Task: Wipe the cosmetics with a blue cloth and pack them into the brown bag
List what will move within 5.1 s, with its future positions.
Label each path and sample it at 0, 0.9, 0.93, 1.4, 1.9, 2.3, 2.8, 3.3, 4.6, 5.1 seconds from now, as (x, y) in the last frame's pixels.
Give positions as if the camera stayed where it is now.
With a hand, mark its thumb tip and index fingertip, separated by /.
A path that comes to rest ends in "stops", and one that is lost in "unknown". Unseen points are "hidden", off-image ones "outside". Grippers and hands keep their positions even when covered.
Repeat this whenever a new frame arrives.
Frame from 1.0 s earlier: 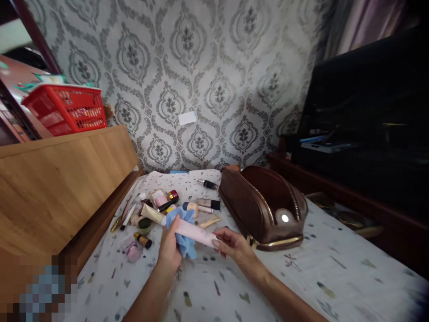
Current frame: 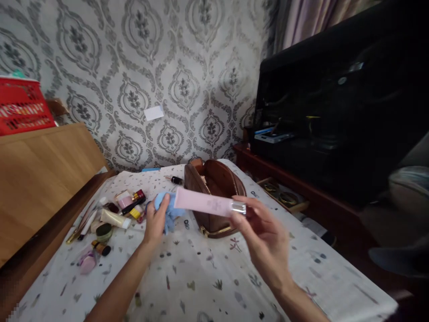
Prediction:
pink tube with silver cap: (208, 204) (242, 187) (242, 187) (229, 185) (239, 162) (243, 160) (216, 175) (209, 170) (220, 186) (220, 193)
blue cloth: (168, 211) (192, 213) stops
left hand: (168, 194)/(168, 200) (191, 207)/(201, 192) (192, 207)/(201, 192) (192, 209)/(200, 192) (192, 209)/(199, 192) (192, 209)/(200, 191) stops
right hand: (231, 211)/(231, 200) (253, 194)/(253, 184) (252, 194)/(252, 184) (237, 190)/(236, 181) (250, 159)/(251, 153) (230, 155)/(235, 158) (206, 173)/(205, 164) (209, 174)/(206, 166) (213, 194)/(210, 192) (217, 202)/(217, 201)

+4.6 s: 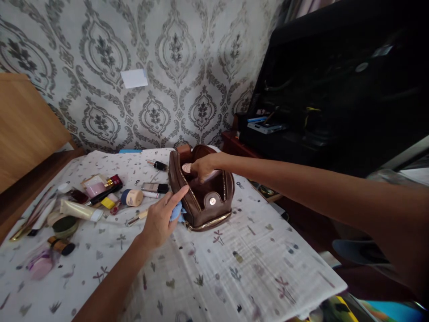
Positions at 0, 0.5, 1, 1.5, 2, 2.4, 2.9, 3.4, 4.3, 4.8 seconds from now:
pink tube with silver cap: (210, 177) (210, 186) (209, 195) stops
blue cloth: (176, 211) (177, 211) (176, 212) (178, 209) (135, 207) (100, 203) (99, 191) (99, 181) (106, 233) (135, 233)
round pink jar: (95, 188) (95, 188) (95, 188) (95, 188) (95, 188) (95, 188) hidden hidden (133, 223) (137, 227)
left hand: (175, 206)/(187, 186) (176, 207)/(187, 187) (176, 206)/(187, 187) (178, 205)/(189, 185) (132, 209)/(140, 197) (97, 204)/(103, 193) (101, 183)/(95, 183) (103, 183)/(99, 178) (113, 218)/(115, 211) (135, 238)/(144, 221)
right hand: (201, 185)/(197, 181) (204, 194)/(203, 192) (200, 192)/(198, 193) (198, 182)/(201, 187) (192, 181)/(186, 175) (142, 222)/(133, 222) (142, 223)/(130, 225) (141, 225)/(132, 224) (128, 240)/(131, 218) (138, 240)/(135, 225)

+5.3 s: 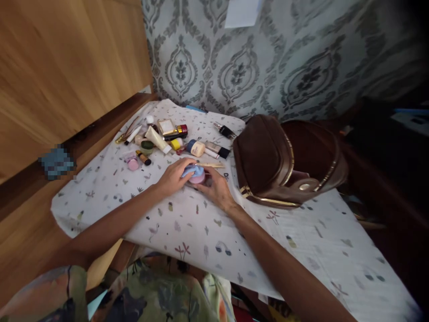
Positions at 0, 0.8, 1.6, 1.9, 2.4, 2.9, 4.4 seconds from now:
blue cloth: (193, 171) (188, 178) (183, 169) (182, 170) (186, 177) (182, 175) (184, 172)
left hand: (193, 171)/(198, 166) (189, 178)/(193, 177) (184, 169)/(188, 168) (184, 171)/(187, 170) (188, 177)/(189, 178) (189, 172)/(190, 172) (189, 170)/(191, 167)

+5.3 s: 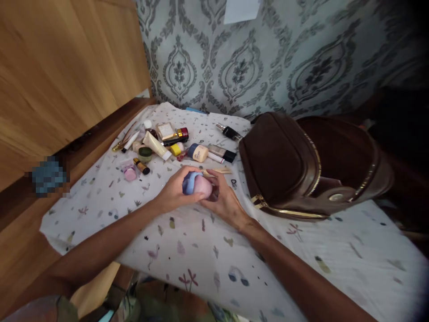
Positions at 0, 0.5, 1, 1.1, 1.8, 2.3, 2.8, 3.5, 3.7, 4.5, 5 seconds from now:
blue cloth: (190, 182) (188, 182) (188, 182) (189, 180) (204, 175) (200, 178) (202, 186) (191, 183) (190, 183) (201, 186) (186, 187)
round pink jar: (202, 187) (204, 183) (200, 187) (200, 187) (214, 175) (215, 177) (214, 179) (204, 189) (207, 186) (215, 180) (208, 186)
left hand: (204, 196)/(200, 173) (195, 173)/(197, 167) (193, 173)/(197, 172) (194, 175)/(199, 174) (200, 189)/(212, 190) (197, 185)/(206, 182) (201, 191)/(211, 190) (193, 178)/(200, 177) (194, 180)/(199, 179) (200, 186)/(206, 183) (190, 174)/(194, 172)
right hand: (197, 200)/(203, 171) (202, 196)/(205, 177) (199, 199)/(201, 180) (198, 198)/(201, 180) (209, 184)/(213, 174) (209, 188)/(211, 174) (206, 192)/(210, 173) (198, 200)/(201, 178) (199, 199)/(204, 175) (215, 181)/(211, 172) (218, 184)/(206, 174)

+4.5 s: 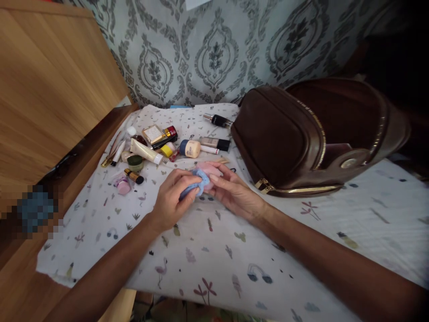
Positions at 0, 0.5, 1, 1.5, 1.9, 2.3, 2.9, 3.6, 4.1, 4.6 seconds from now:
blue cloth: (196, 184) (182, 188) (183, 189) (188, 196) (190, 196) (252, 171) (332, 146) (322, 146) stops
round pink jar: (210, 174) (204, 183) (202, 177) (205, 167) (209, 167) (334, 115) outside (290, 125) hidden hidden
left hand: (195, 185)/(201, 180) (183, 174)/(186, 171) (187, 173)/(189, 173) (195, 179)/(196, 180) (192, 169)/(189, 168) (265, 139)/(254, 135) (314, 144)/(341, 120) (305, 147)/(330, 129) (303, 149)/(335, 128) (301, 149)/(335, 127)
right hand: (209, 176)/(204, 166) (212, 178)/(200, 170) (211, 179)/(203, 171) (208, 176)/(211, 161) (211, 186)/(213, 149) (370, 128)/(318, 106) outside (291, 131)/(284, 126) unknown

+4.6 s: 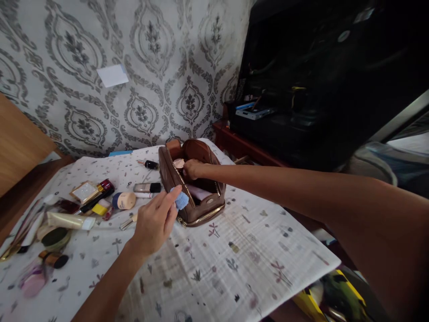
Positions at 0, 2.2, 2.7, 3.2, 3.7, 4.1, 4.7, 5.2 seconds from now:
blue cloth: (181, 199) (93, 204) (90, 213) (92, 217) (95, 217) (99, 219) (97, 243) (102, 241)
slim black cosmetic tube: (92, 202) hidden hidden hidden (120, 191) (115, 195) (110, 212) (112, 208)
left hand: (173, 202)/(183, 187) (86, 204)/(93, 197) (83, 199)/(92, 192) (99, 199)/(100, 199) (108, 199)/(106, 195) (106, 209)/(105, 201) (102, 216)/(104, 217) (110, 217)/(105, 223)

